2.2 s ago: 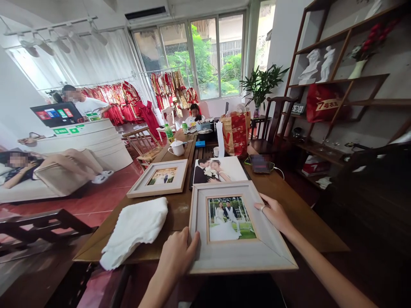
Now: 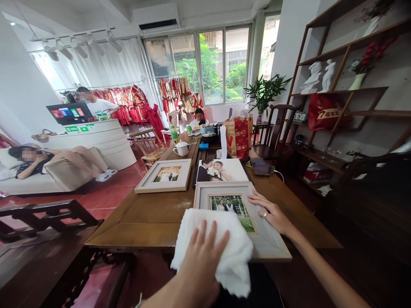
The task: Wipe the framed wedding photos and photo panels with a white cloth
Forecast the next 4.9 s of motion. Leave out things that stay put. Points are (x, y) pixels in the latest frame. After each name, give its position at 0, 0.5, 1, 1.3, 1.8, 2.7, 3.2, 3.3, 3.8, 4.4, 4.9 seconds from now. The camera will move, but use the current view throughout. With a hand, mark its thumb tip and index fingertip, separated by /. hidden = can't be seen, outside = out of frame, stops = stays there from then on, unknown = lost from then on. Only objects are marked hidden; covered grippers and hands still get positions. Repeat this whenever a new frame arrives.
white cloth: (214, 246) (212, 191) (224, 242) (219, 190) (244, 246) (225, 204) (222, 200) (209, 202) (206, 235) (208, 240) (211, 190)
left hand: (213, 272)/(227, 230) (215, 206)/(223, 185) (228, 269)/(232, 226) (222, 206)/(230, 185) (254, 278)/(261, 232) (230, 220)/(241, 197) (229, 212)/(236, 195) (216, 215)/(225, 197) (199, 263)/(225, 226) (199, 266)/(225, 231) (211, 204)/(224, 185)
right hand: (259, 212)/(248, 202) (259, 211)/(248, 200) (259, 212)/(248, 199) (259, 212)/(248, 198) (258, 210)/(249, 199) (258, 209)/(254, 200) (260, 210)/(256, 203) (261, 210)/(255, 202) (260, 211)/(254, 202) stops

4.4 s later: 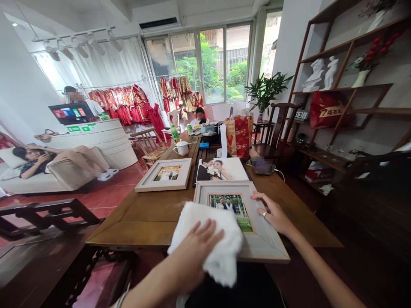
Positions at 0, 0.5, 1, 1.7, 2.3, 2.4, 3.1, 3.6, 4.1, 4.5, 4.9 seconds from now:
white cloth: (207, 239) (210, 189) (226, 255) (232, 223) (228, 216) (225, 204) (194, 209) (206, 205) (209, 252) (205, 191) (207, 224)
left hand: (197, 265)/(224, 230) (210, 203)/(223, 184) (229, 294)/(247, 244) (237, 247)/(251, 219) (235, 237)/(244, 209) (230, 218)/(239, 195) (191, 230)/(212, 206) (207, 223)/(220, 197) (191, 281)/(227, 242) (204, 206)/(215, 185) (202, 252)/(219, 215)

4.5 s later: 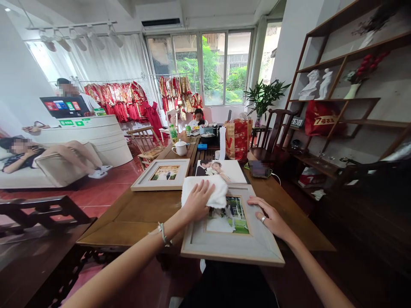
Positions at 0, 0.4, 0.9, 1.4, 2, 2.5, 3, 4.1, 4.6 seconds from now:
white cloth: (204, 192) (205, 225) (211, 200) (229, 241) (213, 189) (214, 255) (231, 220) (229, 196) (212, 223)
left hand: (203, 207)/(214, 186) (201, 254)/(218, 217) (216, 216)/(222, 192) (227, 267)/(248, 236) (215, 202)/(226, 185) (209, 286)/(235, 252) (239, 237)/(246, 213) (234, 205)/(244, 192) (217, 246)/(227, 217)
right hand: (258, 214)/(248, 204) (257, 213)/(248, 204) (257, 213)/(248, 204) (257, 213)/(248, 206) (258, 214)/(248, 205) (258, 214)/(248, 204) (256, 213)/(251, 207) (253, 214)/(244, 206) (252, 209)/(240, 203)

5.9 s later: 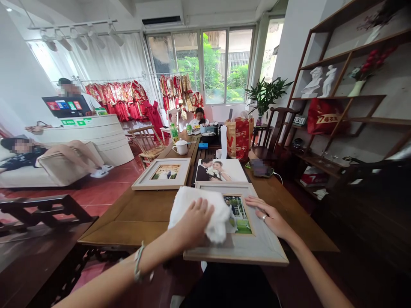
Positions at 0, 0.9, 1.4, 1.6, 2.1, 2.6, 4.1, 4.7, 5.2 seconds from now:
white cloth: (200, 213) (211, 244) (212, 187) (218, 219) (217, 192) (242, 242) (251, 257) (216, 206) (204, 197)
left hand: (199, 233)/(213, 209) (202, 263)/(224, 235) (211, 202)/(221, 184) (215, 237)/(230, 214) (220, 207)/(227, 187) (247, 270)/(254, 229) (246, 286)/(275, 258) (221, 222)/(233, 204) (205, 214)/(212, 192)

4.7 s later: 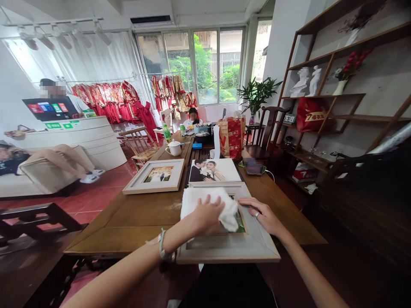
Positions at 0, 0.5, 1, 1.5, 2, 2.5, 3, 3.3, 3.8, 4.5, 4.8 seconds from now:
white cloth: (209, 206) (198, 198) (197, 254) (197, 190) (206, 250) (200, 188) (214, 265) (202, 219) (200, 207) (201, 206) (205, 200)
left hand: (214, 222)/(226, 204) (199, 215)/(206, 192) (182, 284)/(207, 243) (197, 205)/(206, 184) (201, 279)/(224, 239) (201, 203)/(210, 183) outside/(233, 258) (206, 243)/(214, 210) (205, 224)/(214, 204) (208, 224)/(217, 197) (209, 216)/(221, 196)

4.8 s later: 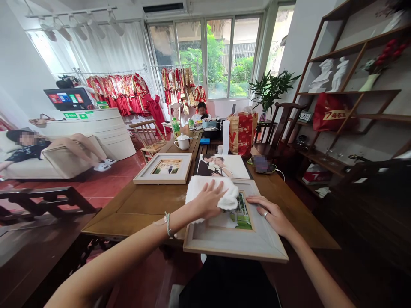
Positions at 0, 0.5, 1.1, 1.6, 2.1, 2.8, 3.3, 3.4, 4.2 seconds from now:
white cloth: (212, 194) (222, 222) (225, 217) (239, 221) (230, 189) (216, 184) (229, 241) (227, 234) (209, 182)
left hand: (216, 211)/(228, 192) (227, 249)/(244, 215) (230, 239)/(245, 214) (246, 244)/(256, 215) (242, 199)/(245, 185) (226, 191)/(231, 180) (232, 268)/(252, 235) (232, 264)/(250, 232) (213, 192)/(229, 187)
right hand: (257, 207)/(247, 202) (257, 208)/(247, 203) (257, 207)/(247, 203) (258, 204)/(248, 197) (259, 209)/(256, 206) (259, 210)/(250, 205) stops

